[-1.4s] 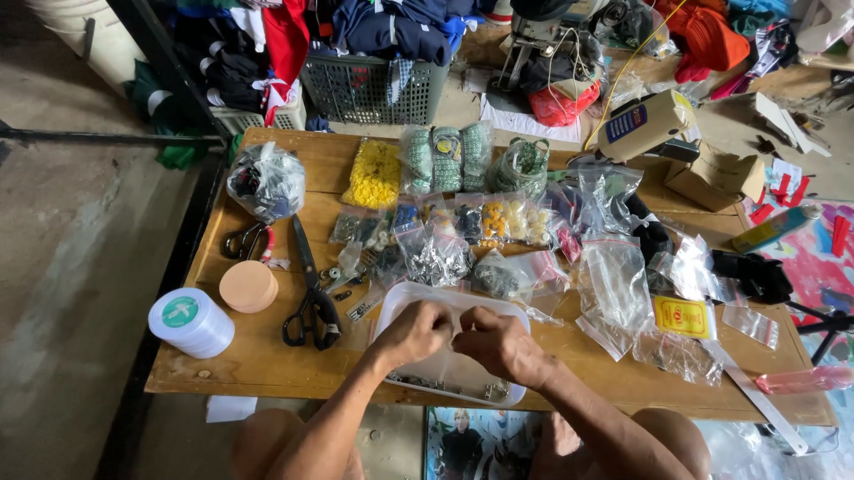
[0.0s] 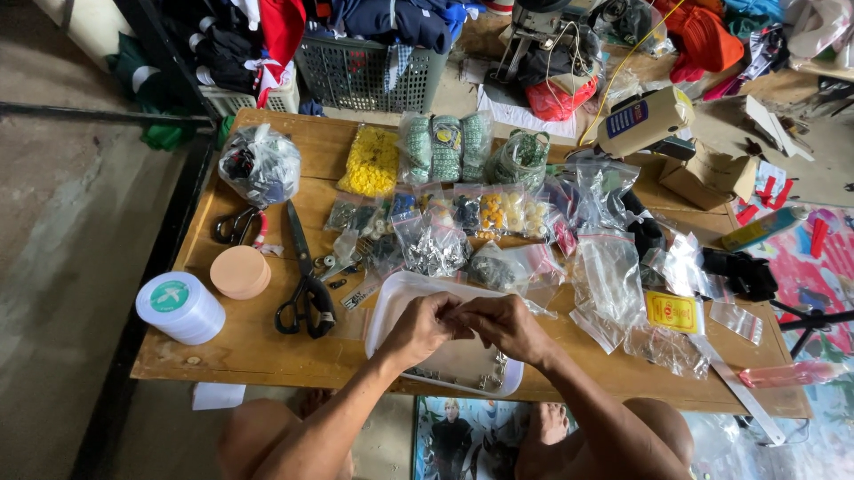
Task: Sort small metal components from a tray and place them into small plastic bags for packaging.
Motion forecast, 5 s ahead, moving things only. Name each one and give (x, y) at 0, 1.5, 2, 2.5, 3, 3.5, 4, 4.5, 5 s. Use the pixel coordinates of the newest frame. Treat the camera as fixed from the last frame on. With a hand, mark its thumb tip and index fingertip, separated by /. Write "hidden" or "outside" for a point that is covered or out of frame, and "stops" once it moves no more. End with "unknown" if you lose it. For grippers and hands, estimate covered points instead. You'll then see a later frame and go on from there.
small clear zip bag: (454, 317) (453, 313) (444, 301) (442, 303) (452, 311) (456, 312) (439, 295) (443, 297) (452, 307)
small metal zipper sliders: hidden hidden hidden hidden (492, 360) (492, 360) (492, 360) (488, 329) (485, 296)
left hand: (479, 335)/(472, 319) (474, 323)/(463, 312) (460, 315)/(450, 291) (462, 320)/(457, 293) (476, 332)/(471, 305) (478, 333)/(477, 308) (461, 308)/(455, 288) (462, 310)/(458, 285) (470, 325)/(469, 303)
right hand: (461, 319)/(452, 319) (457, 313)/(450, 305) (492, 327)/(495, 319) (494, 349)/(492, 348) (470, 303)/(476, 283) (470, 312)/(465, 301) (491, 349)/(487, 333) (486, 361)/(485, 360) (481, 298)/(476, 291)

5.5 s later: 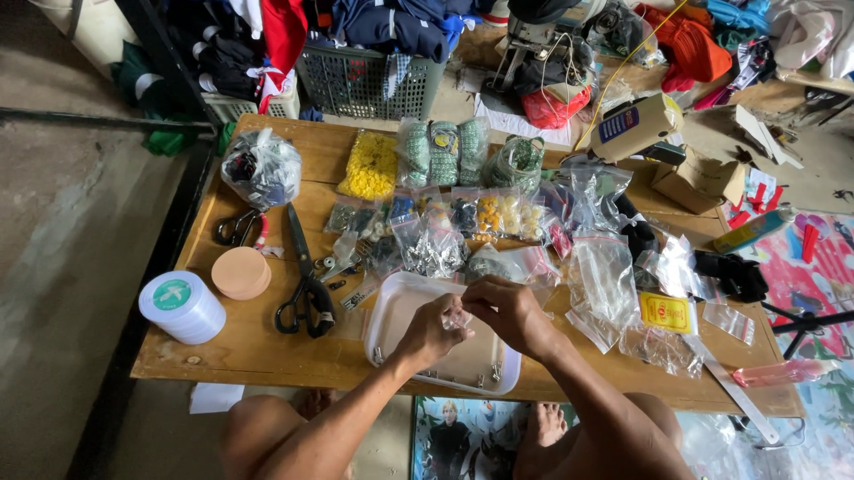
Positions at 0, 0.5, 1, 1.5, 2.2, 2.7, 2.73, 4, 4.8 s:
small clear zip bag: (454, 319) (450, 307) (452, 319) (452, 322) (476, 237) hidden hidden hidden hidden
small clear zip bag: hidden hidden hidden hidden hidden hidden hidden (454, 289) (455, 308)
left hand: (468, 333)/(465, 315) (474, 320)/(459, 297) (460, 309)/(462, 309) (456, 321)/(455, 329) (433, 282)/(434, 272) (438, 288)/(442, 282) (438, 289)/(442, 283) (467, 302)/(469, 304) (471, 315)/(452, 314)
right hand: (464, 306)/(460, 301) (458, 316)/(461, 315) (466, 306)/(465, 303) (460, 320)/(459, 321) (474, 224)/(471, 220) (543, 266)/(548, 277) (543, 267)/(547, 270) (468, 305)/(463, 272) (464, 308)/(458, 305)

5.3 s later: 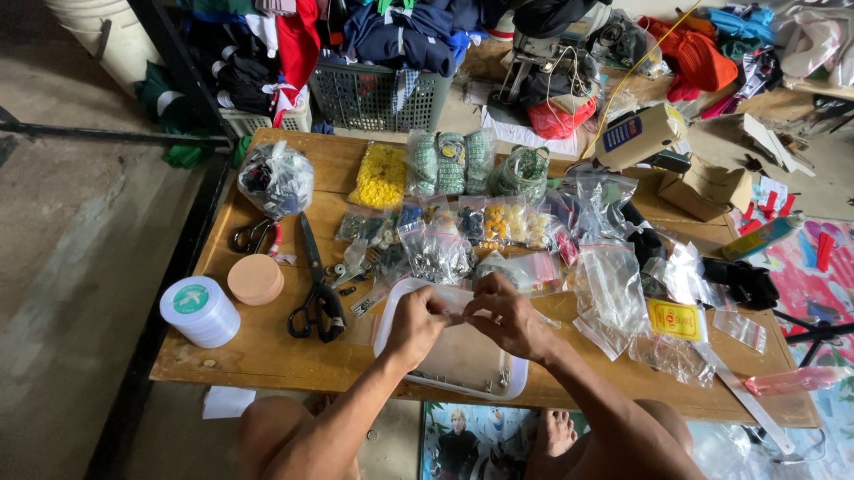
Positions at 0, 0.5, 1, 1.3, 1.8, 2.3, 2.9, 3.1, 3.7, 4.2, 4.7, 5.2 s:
small clear zip bag: (455, 304) (457, 308) (460, 325) (462, 327) (459, 324) (457, 302) (453, 309) stops
left hand: (470, 320)/(450, 316) (477, 334)/(461, 299) (476, 339)/(469, 315) (482, 352)/(475, 325) (480, 341)/(474, 327) (473, 313)/(467, 306) (468, 319)/(462, 305) stops
right hand: (470, 318)/(467, 315) (465, 322)/(466, 323) (460, 342)/(466, 340) (460, 343)/(467, 342) (467, 324)/(463, 321) (493, 293)/(489, 287) (500, 333)/(502, 337) (502, 383)/(496, 365) (481, 375)/(476, 380) (485, 374)/(454, 381) (476, 390)/(475, 386) (477, 392)/(478, 379)

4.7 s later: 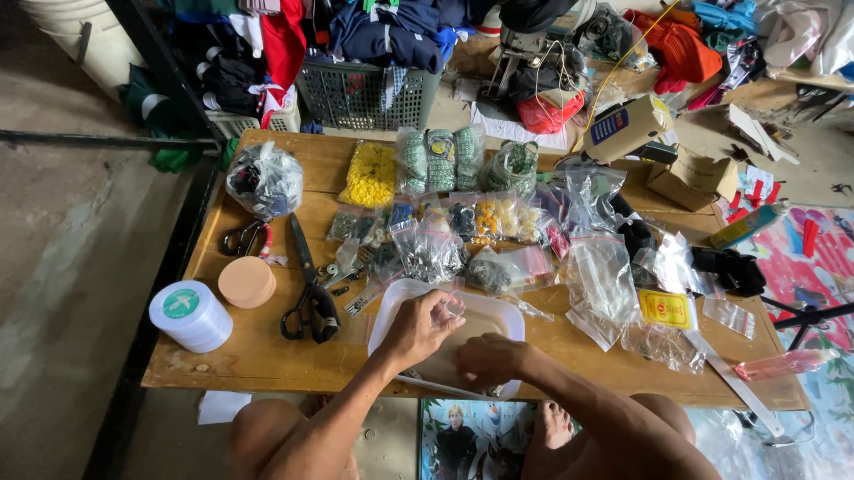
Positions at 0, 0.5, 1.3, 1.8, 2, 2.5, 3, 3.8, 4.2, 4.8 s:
small clear zip bag: (448, 309) (450, 311) (448, 309) (447, 305) (446, 307) (456, 315) (458, 316) (457, 313) (448, 299) (435, 289)
small dark metal zipper sliders: hidden hidden hidden hidden (474, 345) (474, 300) (474, 308) (468, 309) hidden hidden
left hand: (462, 321)/(457, 308) (464, 322)/(458, 309) (462, 319)/(458, 306) (464, 318)/(457, 303) (463, 320)/(456, 303) (481, 330)/(468, 311) (481, 333)/(471, 312) (480, 328)/(469, 309) (472, 311)/(460, 298) (451, 297)/(444, 282)
right hand: (473, 388)/(472, 384) (474, 390)/(475, 377) (486, 356)/(471, 354) (476, 345)/(475, 347) (475, 342)/(472, 341) (472, 311)/(467, 299) (481, 303)/(474, 302) (472, 312)/(463, 302) (488, 290)/(485, 285) (473, 329)/(471, 329)

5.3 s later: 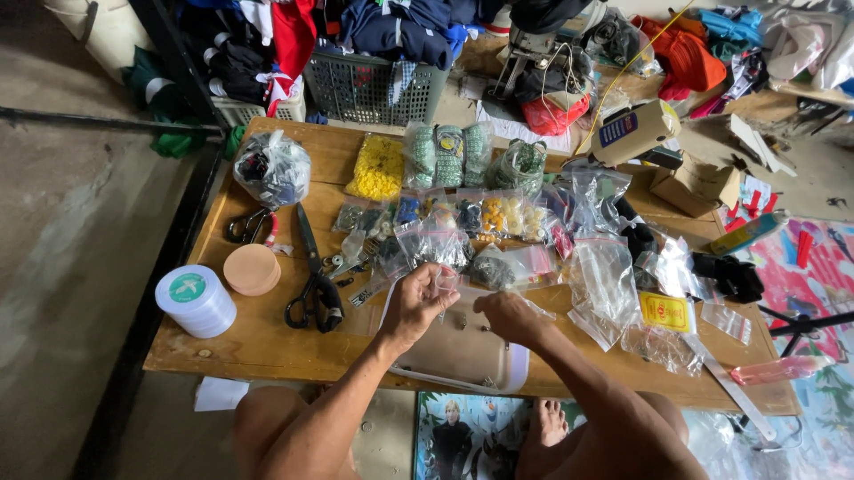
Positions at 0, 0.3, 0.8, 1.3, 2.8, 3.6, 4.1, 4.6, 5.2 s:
small clear zip bag: (444, 285) (445, 286) (445, 287) (446, 290) (455, 299) (463, 293) (461, 302) (459, 292) (485, 264)
left hand: (460, 294)/(454, 280) (461, 296)/(455, 283) (463, 297)/(455, 285) (465, 299)/(456, 289) (474, 313)/(467, 291) (462, 292)/(463, 293) (462, 297)/(460, 304) (450, 283)/(444, 274) (430, 275)/(431, 266)
right hand: (484, 312)/(480, 309) (453, 334)/(462, 321) (457, 330)/(455, 326) (442, 342)/(446, 337) (471, 284)/(469, 280) (471, 286)/(471, 272) (464, 295)/(463, 283) (472, 270)/(465, 277) (485, 255)/(482, 261)

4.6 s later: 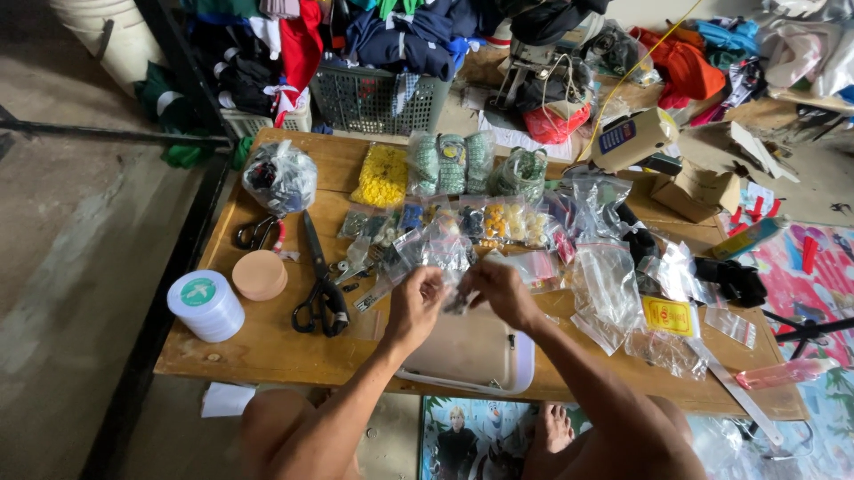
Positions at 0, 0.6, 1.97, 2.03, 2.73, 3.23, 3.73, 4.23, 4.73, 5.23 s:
small clear zip bag: (458, 297) (485, 271) hidden hidden hidden hidden hidden hidden hidden hidden
small clear zip bag: hidden hidden hidden hidden hidden hidden (558, 259) (470, 301) (452, 305) (453, 308)
left hand: (448, 289)/(442, 279) (429, 281)/(430, 272) (429, 279)/(434, 274) (428, 279)/(433, 274) (431, 281)/(438, 278) (432, 284)/(438, 282) (434, 287)/(440, 286) (473, 311)/(473, 313) (465, 313)/(452, 315) (468, 319)/(453, 319)
right hand: (470, 276)/(463, 282) (484, 261)/(481, 268) (429, 338)/(428, 344) (424, 342)/(426, 342) (455, 359)/(454, 363) (538, 248)/(546, 254) (560, 257)/(563, 259) (480, 310)/(481, 293) (461, 319)/(461, 300) (465, 312)/(462, 310)

